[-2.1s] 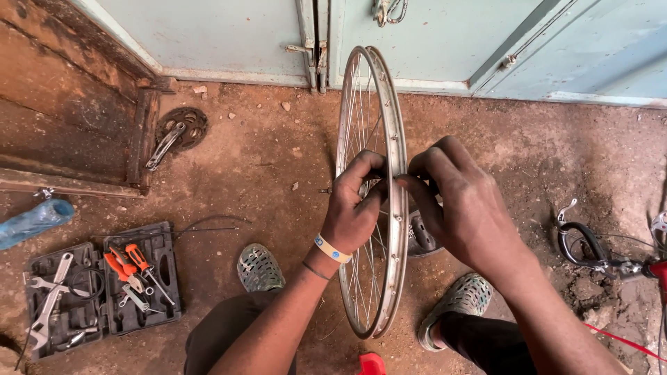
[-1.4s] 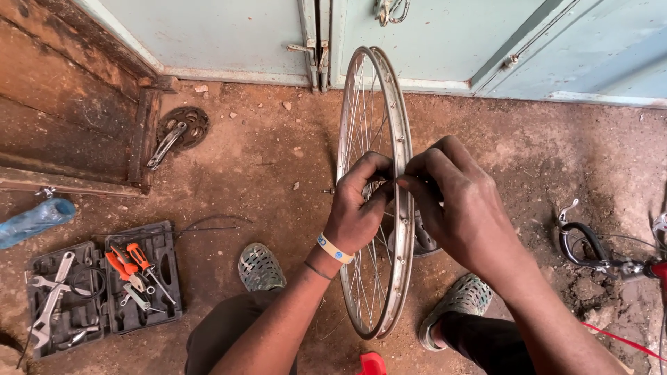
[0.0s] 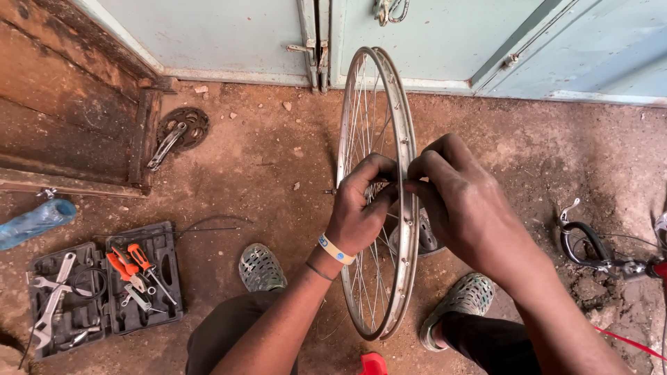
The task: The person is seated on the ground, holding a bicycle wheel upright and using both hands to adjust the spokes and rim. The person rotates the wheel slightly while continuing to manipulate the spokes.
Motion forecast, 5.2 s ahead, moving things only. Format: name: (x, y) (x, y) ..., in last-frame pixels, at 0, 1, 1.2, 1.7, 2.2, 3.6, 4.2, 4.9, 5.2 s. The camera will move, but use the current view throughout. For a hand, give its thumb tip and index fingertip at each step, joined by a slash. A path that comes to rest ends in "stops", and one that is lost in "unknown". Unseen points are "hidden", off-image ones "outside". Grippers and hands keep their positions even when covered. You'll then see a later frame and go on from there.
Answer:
right hand: (411, 184)/(411, 177) (415, 192)/(409, 180) (415, 186)/(409, 183) (410, 185)/(421, 174) (415, 187)/(408, 181) (414, 189)/(407, 184) (412, 188)/(417, 187) (445, 153)/(441, 148) (428, 226)/(429, 232)

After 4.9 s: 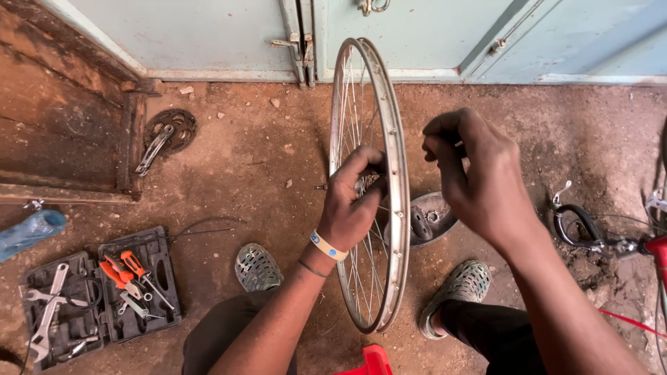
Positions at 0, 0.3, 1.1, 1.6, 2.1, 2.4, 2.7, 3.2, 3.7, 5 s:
silver spoked bicycle wheel without tire: (368, 185) (367, 184) (364, 190) (368, 175) (366, 168) (365, 171) (367, 172) (366, 188) (367, 228) (384, 219)
left hand: (385, 181)/(392, 172) (379, 176)/(383, 167) (379, 169)/(380, 162) (384, 193)/(386, 189) (401, 190)/(409, 191) (402, 186)/(406, 187) (400, 183)/(401, 183) (388, 176)/(393, 176) (407, 193)/(408, 188) (412, 194)/(419, 194)
right hand: (434, 142)/(430, 136) (423, 216)/(425, 221) (383, 243)/(399, 203) (415, 206)/(397, 177) (424, 200)/(428, 184) (412, 193)/(413, 187) (414, 186)/(410, 180) (402, 187)/(405, 177) (416, 188)/(411, 179) (422, 186)/(426, 177)

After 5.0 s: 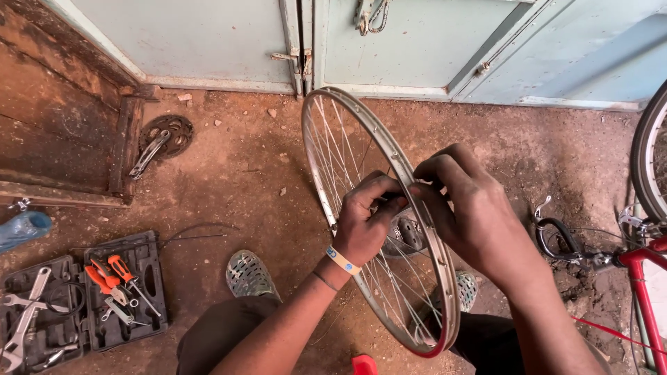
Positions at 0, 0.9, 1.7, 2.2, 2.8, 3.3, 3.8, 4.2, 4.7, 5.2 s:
silver spoked bicycle wheel without tire: (379, 221) (378, 215) (382, 216) (383, 217) (386, 217) (384, 218) (372, 202) (360, 209) (355, 206) (357, 206)
left hand: (405, 198)/(411, 198) (408, 196)/(413, 189) (409, 197)/(413, 193) (410, 196)/(415, 195) (412, 196)/(417, 192) (401, 193)/(404, 193) (370, 167)/(381, 163) (362, 163)/(367, 146) (382, 195)/(384, 185) (384, 193)/(391, 195)
right hand: (415, 189)/(418, 181) (415, 189)/(413, 175) (421, 194)/(408, 189) (414, 188)/(422, 185) (416, 190)/(419, 173) (438, 166)/(438, 165) (410, 229)/(413, 227) (405, 170)/(395, 169) (395, 208)/(397, 176) (396, 198)/(392, 191)

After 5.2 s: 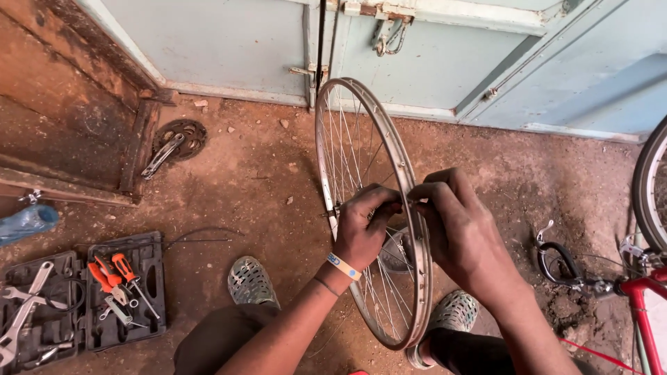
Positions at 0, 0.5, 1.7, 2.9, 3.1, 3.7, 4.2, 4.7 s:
silver spoked bicycle wheel without tire: (373, 214) (378, 214) (382, 221) (391, 220) stops
left hand: (398, 203)/(406, 206) (395, 204)/(410, 201) (398, 206)/(409, 205) (407, 209)/(416, 208) (402, 207)/(417, 202) (402, 210)/(419, 207) stops
right hand: (414, 207)/(410, 201) (416, 204)/(417, 195) (436, 209)/(407, 205) (433, 213)/(416, 205) (428, 205)/(427, 200) (426, 200)/(436, 199) (431, 216)/(423, 203) (432, 208)/(429, 196)

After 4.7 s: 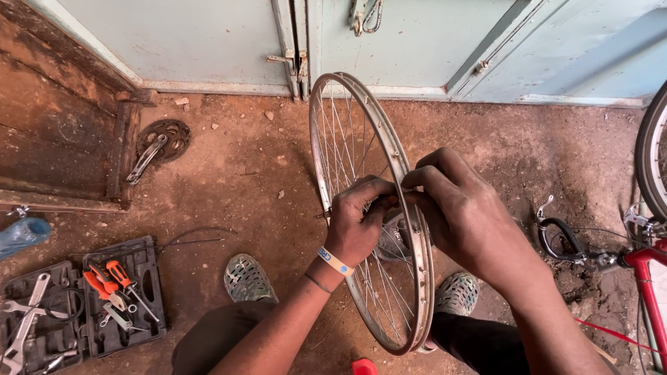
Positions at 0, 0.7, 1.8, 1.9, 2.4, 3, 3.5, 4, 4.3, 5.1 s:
silver spoked bicycle wheel without tire: (371, 214) (365, 203) (351, 207) (351, 204) (355, 194) (349, 190) (356, 189) (360, 192) (361, 192) (366, 211)
left hand: (388, 201)/(402, 198) (375, 183)/(386, 182) (377, 186)/(363, 154) (377, 178)/(358, 148) (371, 202)/(368, 196) (382, 197)/(395, 204) (381, 197)/(395, 199) (381, 195)/(396, 194) (374, 203)/(394, 194) (392, 200)/(402, 194)
right hand: (409, 199)/(406, 187) (409, 235)/(411, 236) (362, 244)/(379, 209) (367, 237)/(380, 203) (394, 211)/(391, 180) (400, 202)/(400, 195) (405, 196)/(408, 188) (407, 197)/(399, 198) (398, 199)/(397, 191) (404, 197)/(406, 189)

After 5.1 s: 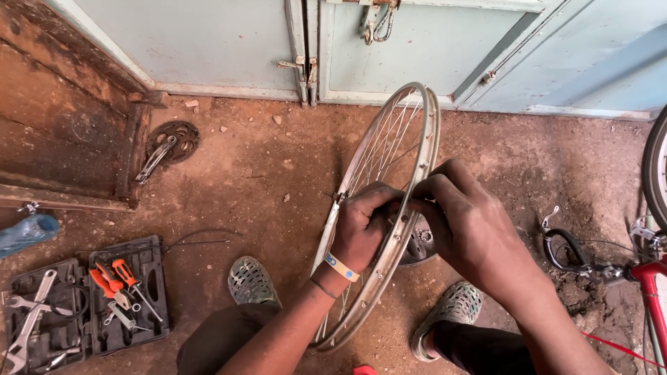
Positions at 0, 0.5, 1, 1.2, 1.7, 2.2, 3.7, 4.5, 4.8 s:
silver spoked bicycle wheel without tire: (375, 217) (374, 232) (379, 232) stops
right hand: (414, 204)/(416, 196) (422, 205)/(420, 202) (419, 204)/(419, 203) (419, 199)/(427, 193) (436, 203)/(418, 202) (419, 202)/(430, 200) (418, 207)/(428, 195) (433, 205)/(427, 199) (417, 202)/(428, 189)

